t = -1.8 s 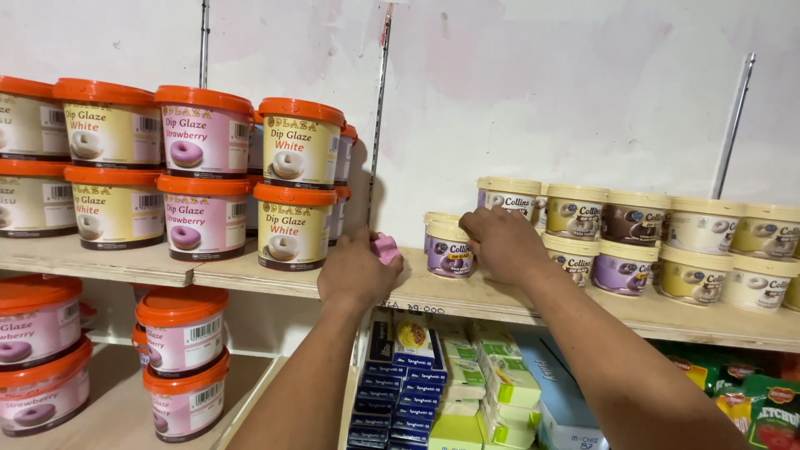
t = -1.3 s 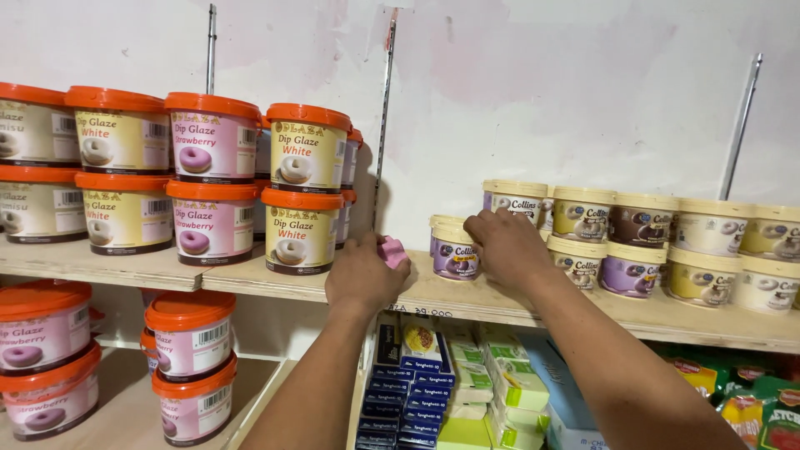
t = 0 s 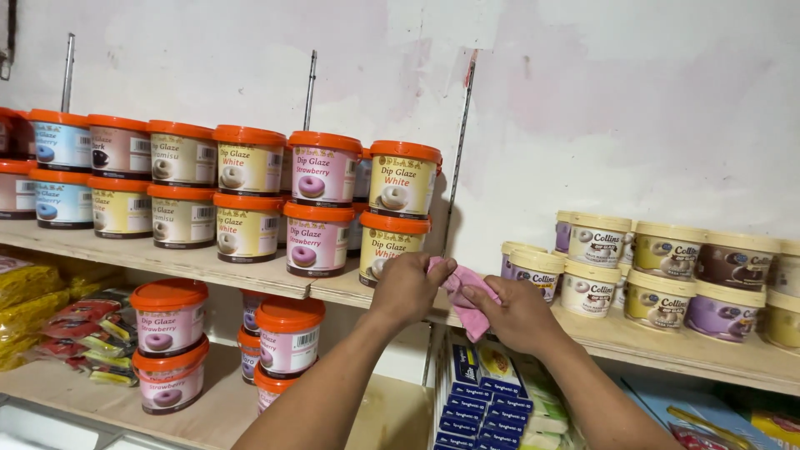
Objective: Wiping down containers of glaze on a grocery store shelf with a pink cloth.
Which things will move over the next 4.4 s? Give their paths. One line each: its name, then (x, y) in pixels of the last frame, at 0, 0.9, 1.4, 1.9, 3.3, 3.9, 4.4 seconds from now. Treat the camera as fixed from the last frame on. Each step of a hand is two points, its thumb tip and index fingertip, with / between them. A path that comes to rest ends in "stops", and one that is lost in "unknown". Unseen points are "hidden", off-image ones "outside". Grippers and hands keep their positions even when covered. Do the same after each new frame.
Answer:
pink cloth: (465, 295) (458, 299) (452, 310) (541, 269) (489, 240) (506, 223) (451, 235)
yellow White Dip Glaze tub with orange lid: (402, 179) (389, 184) (394, 168) (462, 247) (461, 249) (455, 254) (439, 248)
left hand: (450, 266)/(436, 286) (419, 205)/(367, 171) (420, 193)/(370, 154) (465, 294)/(436, 220) (467, 298)/(455, 226) (461, 303)/(455, 225) (458, 301)/(452, 224)
right hand: (461, 290)/(480, 315) (482, 319)/(474, 307) (478, 319)/(462, 307) (531, 292)/(524, 281) (489, 247)/(503, 242) (493, 231)/(492, 227) (440, 259)/(433, 243)

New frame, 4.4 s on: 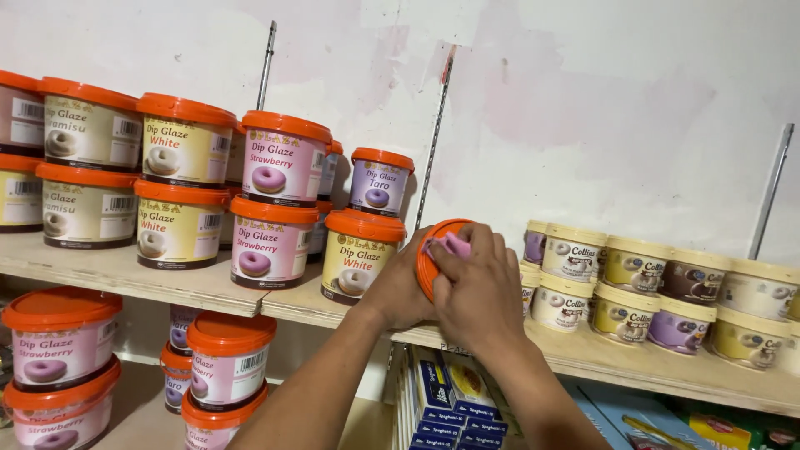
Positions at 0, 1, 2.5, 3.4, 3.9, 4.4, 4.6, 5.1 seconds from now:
pink cloth: (454, 245) (505, 229) (504, 249) (467, 272) (458, 283) (519, 282) (493, 300) (421, 343)
yellow White Dip Glaze tub with orange lid: (440, 259) (462, 267) (467, 273) (453, 265) (465, 264) (454, 288) (454, 282) (463, 280)
left hand: (457, 318)/(450, 231) (461, 320)/(452, 231) (463, 327)/(457, 232) (464, 323)/(447, 229) (468, 321)/(452, 229) (476, 281)/(438, 257) (472, 269)/(440, 258) (458, 262)/(439, 261)
right hand: (441, 272)/(432, 252) (495, 251)/(492, 239) (506, 257)/(510, 247) (458, 270)/(447, 255) (476, 303)/(458, 305) (509, 283)/(525, 269) (466, 314)/(484, 285) (423, 368)/(402, 345)

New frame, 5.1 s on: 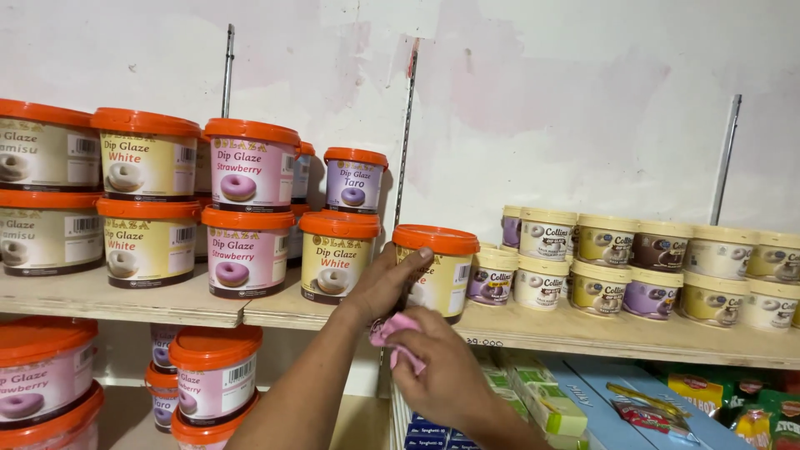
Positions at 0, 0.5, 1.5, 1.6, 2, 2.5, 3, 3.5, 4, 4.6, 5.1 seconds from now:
pink cloth: (398, 337) (465, 254) (414, 223) (445, 220) (437, 222) (431, 222) (443, 224) (458, 281) (464, 292) (448, 252) (436, 239)
yellow White Dip Glaze tub with orange lid: (434, 271) (431, 273) (410, 259) (416, 268) (410, 263) (412, 261) (423, 262) (434, 264) (438, 263) (428, 262) (434, 272)
left hand: (426, 254)/(410, 256) (430, 278)/(420, 259) (438, 285)/(394, 251) (453, 283)/(411, 254) (433, 287)/(385, 255) (428, 291)/(392, 262) (443, 293)/(400, 259) (462, 244)/(405, 252) (475, 265)/(411, 249) (456, 283)/(444, 246) (435, 265)/(434, 235)
right hand: (401, 362)/(379, 342) (467, 265)/(453, 244) (414, 249)/(401, 217) (443, 239)/(434, 211) (425, 244)/(425, 233) (417, 243)/(417, 232) (430, 242)/(422, 224) (433, 297)/(471, 272) (442, 310)/(459, 293) (488, 246)/(484, 218) (457, 260)/(444, 244)

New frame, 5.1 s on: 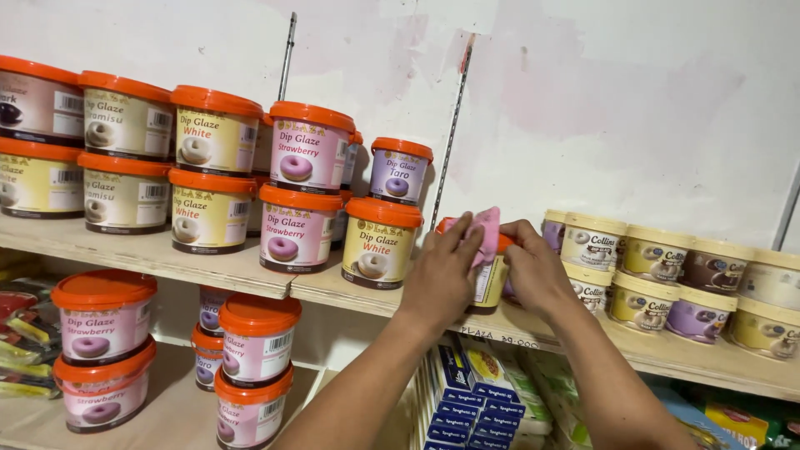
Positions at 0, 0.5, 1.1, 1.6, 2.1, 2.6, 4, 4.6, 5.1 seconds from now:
pink cloth: (484, 235) (443, 247) (443, 260) (442, 270) (451, 289) stops
yellow White Dip Glaze tub with orange lid: (481, 266) (472, 265) (468, 265) (480, 273) (488, 269) (485, 267) (458, 248) stops
left hand: (481, 260)/(482, 231) (437, 265)/(437, 241) (444, 276)/(438, 272) (439, 288)/(428, 290) (455, 301)/(438, 289) (456, 300)/(439, 286) (454, 302)/(435, 290) stops
right hand: (504, 257)/(490, 241) (491, 235)/(498, 242) (474, 229)/(505, 238) (509, 256)/(516, 243) (504, 252)/(505, 239) (501, 264)/(500, 227) (456, 237)/(460, 221) (473, 238)/(472, 231) (470, 234)/(468, 226)

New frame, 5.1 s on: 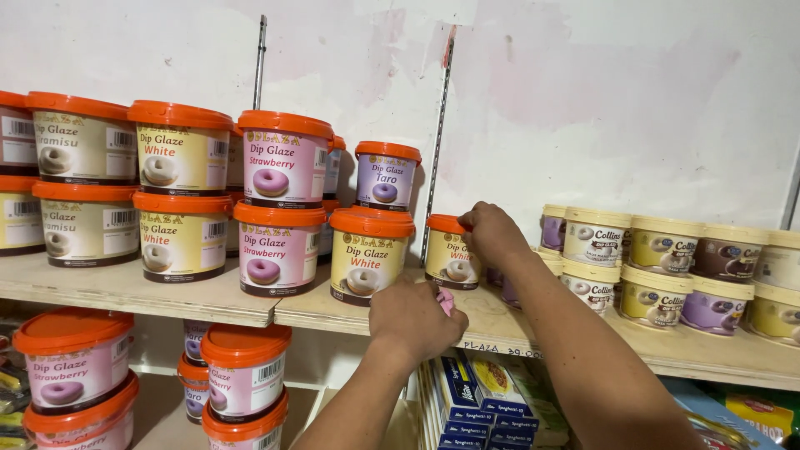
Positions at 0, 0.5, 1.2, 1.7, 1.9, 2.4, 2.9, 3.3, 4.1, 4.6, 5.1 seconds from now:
pink cloth: (445, 300) (444, 301) (445, 302) (447, 303) (446, 305) (446, 315) (433, 300) (480, 268) (500, 222) (484, 221) (435, 258)
yellow White Dip Glaze tub with orange lid: (454, 251) (452, 251) (452, 252) (449, 250) (479, 243) stops
yellow White Dip Glaze tub with orange lid: (369, 255) (369, 255) (369, 255) (369, 255) (369, 255) (370, 258) (432, 262) (455, 283) (455, 250) (449, 252) (441, 245)
left hand: (452, 317)/(434, 303) (450, 316)/(433, 304) (450, 317)/(434, 303) (453, 316)/(435, 303) (455, 315)/(428, 307) (458, 318)/(439, 308) (422, 297)/(436, 286) (466, 204)/(464, 191) (471, 304)/(426, 211) (469, 314)/(432, 222) (457, 307)/(425, 228)
right hand: (466, 236)/(464, 227) (466, 242)/(462, 230) (466, 241)/(463, 229) (447, 239)/(441, 214) (407, 249)/(397, 214) (377, 251)/(388, 229) (436, 260)/(454, 234) (491, 305)/(461, 196) (491, 235)/(515, 217) (481, 236)/(492, 218) (453, 284)/(447, 253)

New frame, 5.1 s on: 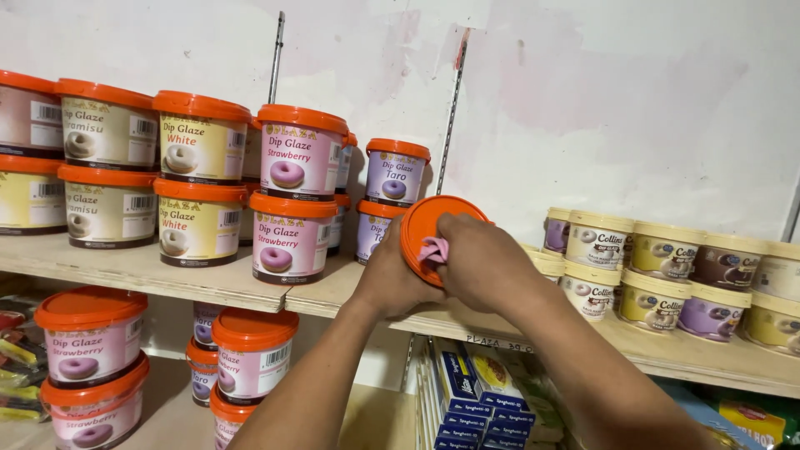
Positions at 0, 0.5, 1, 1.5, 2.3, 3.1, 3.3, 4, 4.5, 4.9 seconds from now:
pink cloth: (434, 250) (464, 195) (421, 223) (465, 217) (425, 236) (472, 257) (458, 245) (453, 251) (475, 250) hidden
yellow White Dip Glaze tub with orange lid: (440, 239) (443, 241) (425, 245) (442, 247) (425, 241) (431, 262) (427, 252) (431, 256) (434, 256) (438, 260)
left hand: (453, 296)/(425, 223) (453, 294)/(430, 217) (453, 296)/(419, 225) (451, 296)/(422, 233) (448, 268)/(410, 231) (462, 247)/(410, 245) (422, 220)/(400, 239) (408, 231)/(416, 239) (462, 241)/(422, 247) (462, 243)/(420, 248)
right hand: (450, 275)/(445, 246) (466, 215)/(475, 197) (428, 239)/(435, 216) (469, 235)/(478, 219) (422, 253)/(431, 225) (458, 271)/(465, 253) (445, 254)/(456, 228) (443, 259)/(467, 231) (464, 253)/(469, 249) (480, 239)/(475, 255)

